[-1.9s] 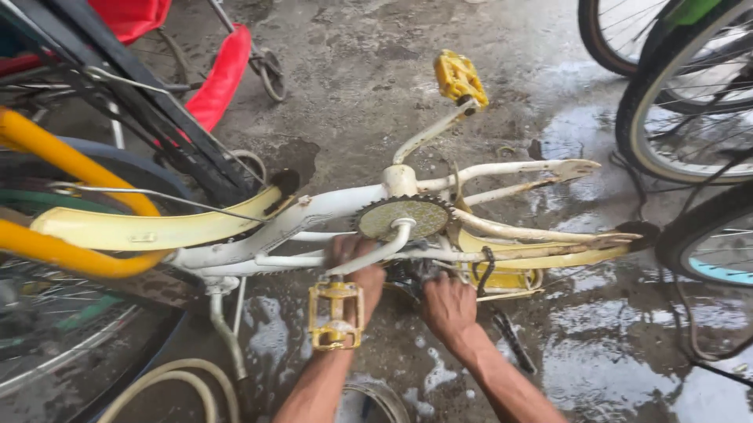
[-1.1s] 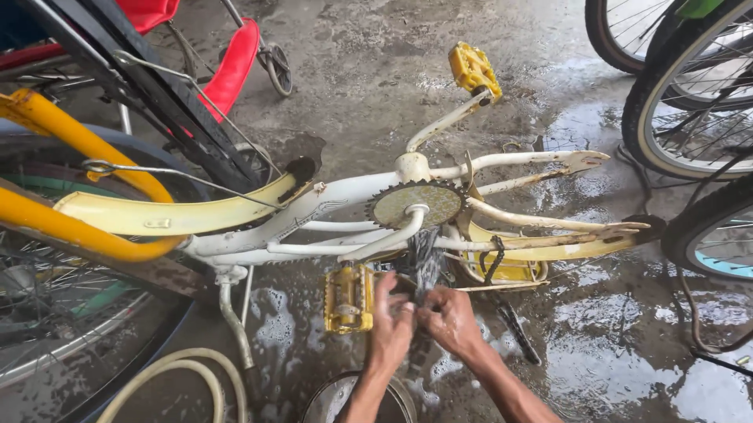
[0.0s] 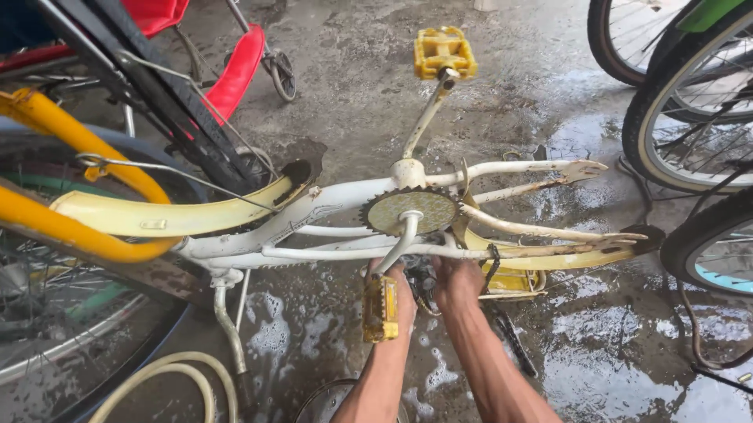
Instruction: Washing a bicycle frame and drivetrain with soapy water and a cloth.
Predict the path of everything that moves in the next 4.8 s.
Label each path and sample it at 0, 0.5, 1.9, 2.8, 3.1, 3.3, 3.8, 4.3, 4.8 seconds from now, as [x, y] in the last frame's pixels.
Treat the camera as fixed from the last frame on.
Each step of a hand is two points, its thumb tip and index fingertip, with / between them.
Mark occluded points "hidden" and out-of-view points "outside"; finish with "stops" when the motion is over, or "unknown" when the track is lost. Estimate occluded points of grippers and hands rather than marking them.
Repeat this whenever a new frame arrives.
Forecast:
soapy grey cloth: [418, 277] hidden hidden [389, 272] [381, 255] [388, 251] hidden hidden hidden
left hand: [411, 259]/[393, 246] [413, 266]/[400, 251] [417, 262]/[404, 255] [366, 288]/[378, 284] [374, 240]/[365, 225] [383, 243]/[384, 221] [370, 210]/[404, 208] [388, 220]/[404, 201] [407, 232]/[409, 218]
right hand: [454, 251]/[456, 240] [430, 259]/[428, 238] [436, 251]/[430, 240] [417, 296]/[404, 289] [429, 267]/[421, 254] [427, 265]/[426, 238] [414, 244]/[406, 239] [427, 228]/[412, 227] [498, 255]/[496, 251]

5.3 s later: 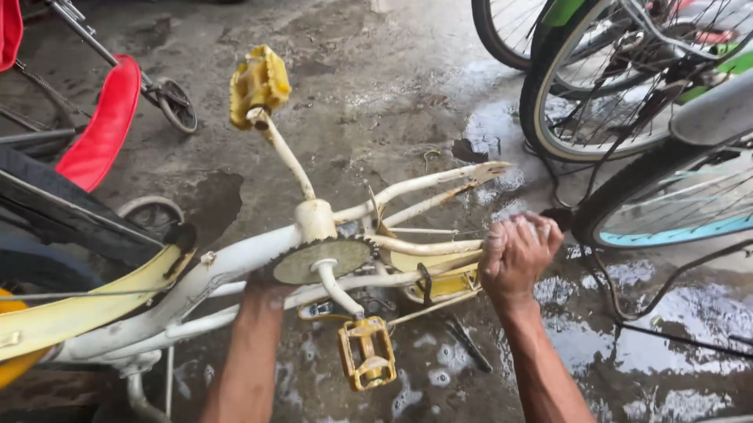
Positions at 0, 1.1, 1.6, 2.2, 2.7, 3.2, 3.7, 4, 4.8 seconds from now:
left hand: [335, 246]/[352, 213] [327, 275]/[328, 258] [320, 279]/[321, 264] [340, 277]/[329, 263] [347, 273]/[329, 262] [356, 277]/[333, 257] [354, 281]/[340, 261] [356, 277]/[339, 259] [337, 285]/[326, 260]

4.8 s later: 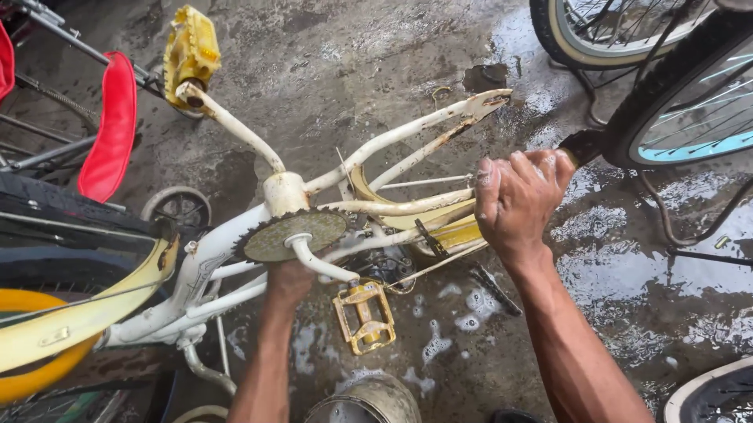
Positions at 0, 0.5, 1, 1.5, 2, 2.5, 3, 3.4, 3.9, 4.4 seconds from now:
soapy grey cloth: hidden hidden hidden hidden hidden hidden [340, 249] [356, 239] [377, 248] [358, 252]
left hand: [331, 247]/[316, 224] [340, 252]/[330, 247] [345, 239]/[331, 223] [346, 228]/[337, 222] [353, 225]/[331, 217] [312, 268]/[308, 251] [346, 249]/[339, 243] [356, 233]/[352, 225] [353, 225]/[352, 226] [348, 241]/[331, 223]

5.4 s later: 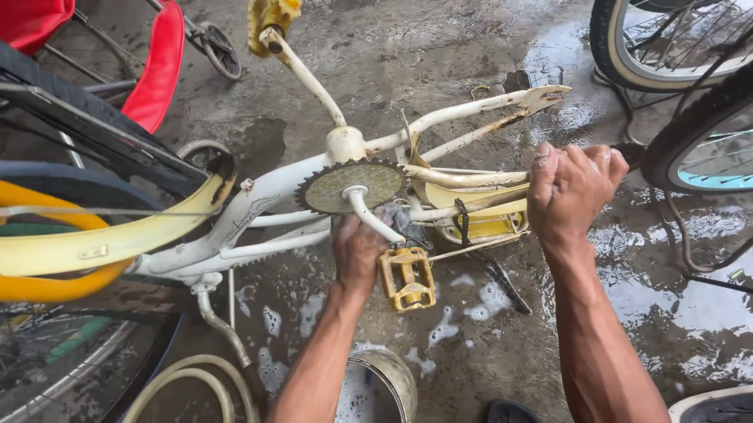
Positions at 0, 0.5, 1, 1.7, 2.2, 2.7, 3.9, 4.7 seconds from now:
white and yellow bicycle frame: [328, 180] [328, 180] [339, 186] [334, 185] [340, 190] [356, 182] [375, 181] [374, 179]
soapy grey cloth: [395, 223] [363, 229] [393, 233] [418, 220] [431, 254] [458, 227] [443, 231] [435, 218]
left hand: [375, 231]/[375, 222] [365, 236]/[370, 230] [466, 226]/[461, 206] [415, 240]/[422, 222] [424, 255]/[420, 247] [448, 245]/[453, 213] [432, 238]/[441, 224] [414, 237]/[413, 215]
right hand: [544, 151]/[545, 185] [550, 147]/[549, 182] [558, 145]/[561, 186] [500, 237]/[521, 219] [460, 247]/[459, 235] [466, 249]/[462, 230] [440, 227]/[442, 232] [439, 227]/[439, 223]

